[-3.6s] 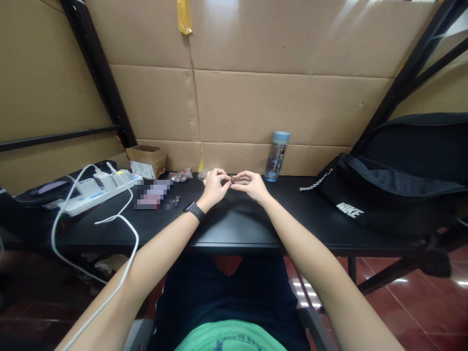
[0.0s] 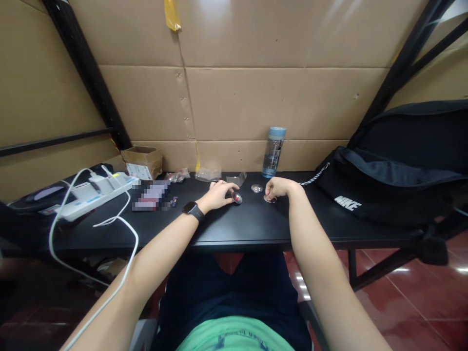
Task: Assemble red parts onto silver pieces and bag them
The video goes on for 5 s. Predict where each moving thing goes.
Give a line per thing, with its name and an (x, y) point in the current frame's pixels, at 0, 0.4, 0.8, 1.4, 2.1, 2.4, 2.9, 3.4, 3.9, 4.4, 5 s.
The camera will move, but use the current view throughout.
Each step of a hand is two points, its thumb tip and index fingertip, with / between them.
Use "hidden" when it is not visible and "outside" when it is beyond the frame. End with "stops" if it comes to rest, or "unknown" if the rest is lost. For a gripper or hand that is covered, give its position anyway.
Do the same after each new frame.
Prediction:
silver piece with red part: (237, 198) (237, 198) (233, 181) (230, 192) (232, 191) (246, 174) (265, 169) (252, 190) (251, 191) (250, 192) (246, 193)
round silver piece: (268, 199) (252, 193) (238, 182) (231, 194) (234, 192) (249, 174) (267, 170) hidden hidden hidden hidden
small clear plastic bag: (237, 179) (237, 179) (237, 179) (237, 179) (237, 179) (237, 179) (248, 183) (240, 188) (238, 190) stops
left hand: (234, 200)/(239, 190) (234, 196)/(236, 188) (232, 185)/(231, 179) (229, 196)/(227, 186) (229, 194)/(227, 185) (228, 188)/(228, 183) (244, 196)/(248, 185) (243, 208)/(247, 201) (243, 212)/(248, 201) stops
right hand: (268, 202)/(269, 197) (255, 193)/(256, 191) (240, 186)/(243, 185) (234, 198)/(230, 190) (235, 202)/(228, 189) (248, 181)/(246, 169) (259, 177)/(257, 167) (253, 198)/(250, 192) (251, 200)/(249, 194) (253, 199)/(249, 194) (250, 197)/(246, 192)

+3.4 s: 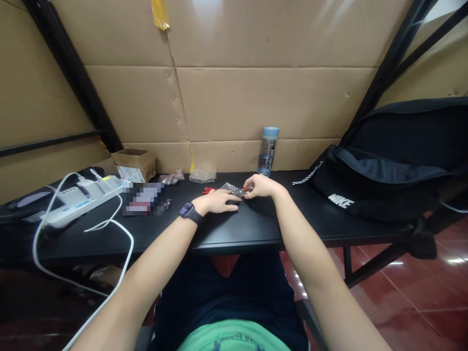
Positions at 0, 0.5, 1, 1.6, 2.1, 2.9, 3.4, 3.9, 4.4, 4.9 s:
silver piece with red part: (246, 190) (245, 191) (244, 192) (241, 193) (236, 189) (238, 188) (238, 191) (233, 190) (232, 194) (232, 195)
left hand: (238, 208)/(241, 201) (237, 213)/(243, 202) (236, 210)/(244, 202) (234, 212)/(244, 203) (232, 212)/(242, 204) (230, 206)/(239, 200) (233, 191)/(231, 193) (228, 184)/(226, 186) (224, 194)/(226, 192) (225, 193)/(226, 195)
right hand: (247, 198)/(245, 192) (246, 201)/(244, 195) (247, 199)/(243, 194) (244, 197)/(241, 192) (234, 194)/(240, 187) (238, 187)/(238, 185) (242, 192)/(241, 190) (241, 188)/(243, 189) (241, 194)/(242, 197) (243, 194)/(232, 194)

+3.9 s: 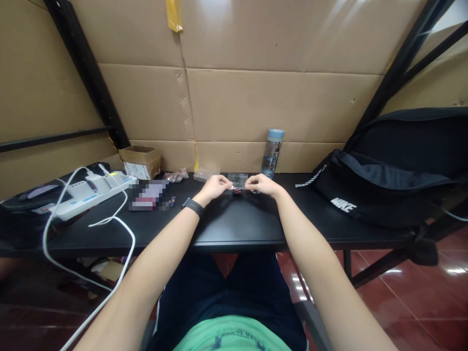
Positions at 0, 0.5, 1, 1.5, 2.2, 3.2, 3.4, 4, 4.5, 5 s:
small clear plastic bag: (238, 182) (236, 192) (236, 195) (234, 194) (233, 177) (186, 175) (178, 174) stops
left hand: (233, 184)/(230, 186) (228, 194)/(230, 192) (229, 193)/(230, 195) (226, 192)/(231, 195) (233, 180)/(229, 179) (183, 171)/(182, 170) (200, 176)/(202, 171) (212, 177)/(211, 170) (202, 176)/(206, 175) (203, 176)/(204, 172)
right hand: (245, 188)/(247, 190) (245, 194)/(246, 197) (247, 194)/(236, 194) (237, 196)/(236, 195) (235, 183)/(235, 182) (239, 185)/(237, 185) (241, 184)/(240, 184) (245, 183)/(244, 182) stops

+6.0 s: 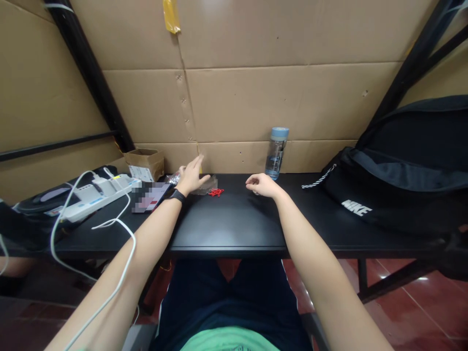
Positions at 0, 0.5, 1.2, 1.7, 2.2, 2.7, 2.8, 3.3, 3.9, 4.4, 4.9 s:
round silver piece: (257, 192) (257, 192) (257, 192) (257, 192) (257, 192) (259, 191) (258, 191) (257, 190) (257, 190) (249, 185) (238, 203)
small clear plastic bag: hidden hidden hidden (204, 174) (212, 171) (236, 186) stops
left hand: (209, 178)/(204, 156) (203, 180)/(198, 161) (197, 169)/(197, 168) (201, 170)/(202, 168) (211, 170)/(214, 155) (224, 184)/(229, 179) (217, 184)/(222, 182) (216, 191)/(223, 191) (224, 190)/(224, 191) (232, 195)/(231, 191) (229, 189)/(228, 181)
right hand: (247, 187)/(247, 186) (247, 187)/(247, 186) (249, 186)/(249, 185) (249, 187)/(249, 186) (257, 191)/(258, 183) (258, 196)/(256, 186) (258, 196)/(255, 186) (256, 194)/(256, 184) (258, 193)/(257, 185) (252, 194)/(245, 183) (236, 200)/(234, 190)

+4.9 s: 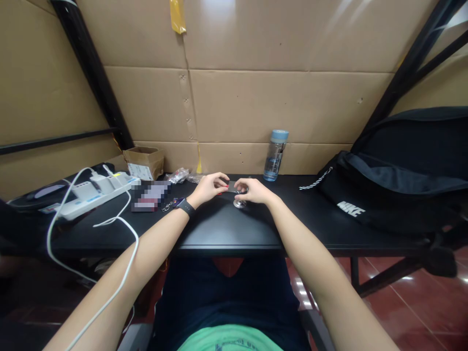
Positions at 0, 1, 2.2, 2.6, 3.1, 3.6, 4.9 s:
round silver piece: (239, 203) (240, 204) (228, 205) (225, 203) (237, 233) (228, 201) (228, 186)
small red part: (226, 185) (247, 184) (245, 184) (245, 184) (246, 184) (246, 180) (231, 186)
left hand: (230, 189)/(229, 181) (241, 209)/(246, 195) (225, 209)/(237, 206) (229, 206)/(233, 204) (240, 246)/(244, 233) (226, 199)/(229, 199) (232, 183)/(228, 185)
right hand: (237, 200)/(234, 190) (250, 183)/(246, 184) (247, 184)/(244, 184) (247, 185)/(245, 186) (248, 185)/(246, 185) (249, 182)/(244, 179) (233, 188)/(231, 189)

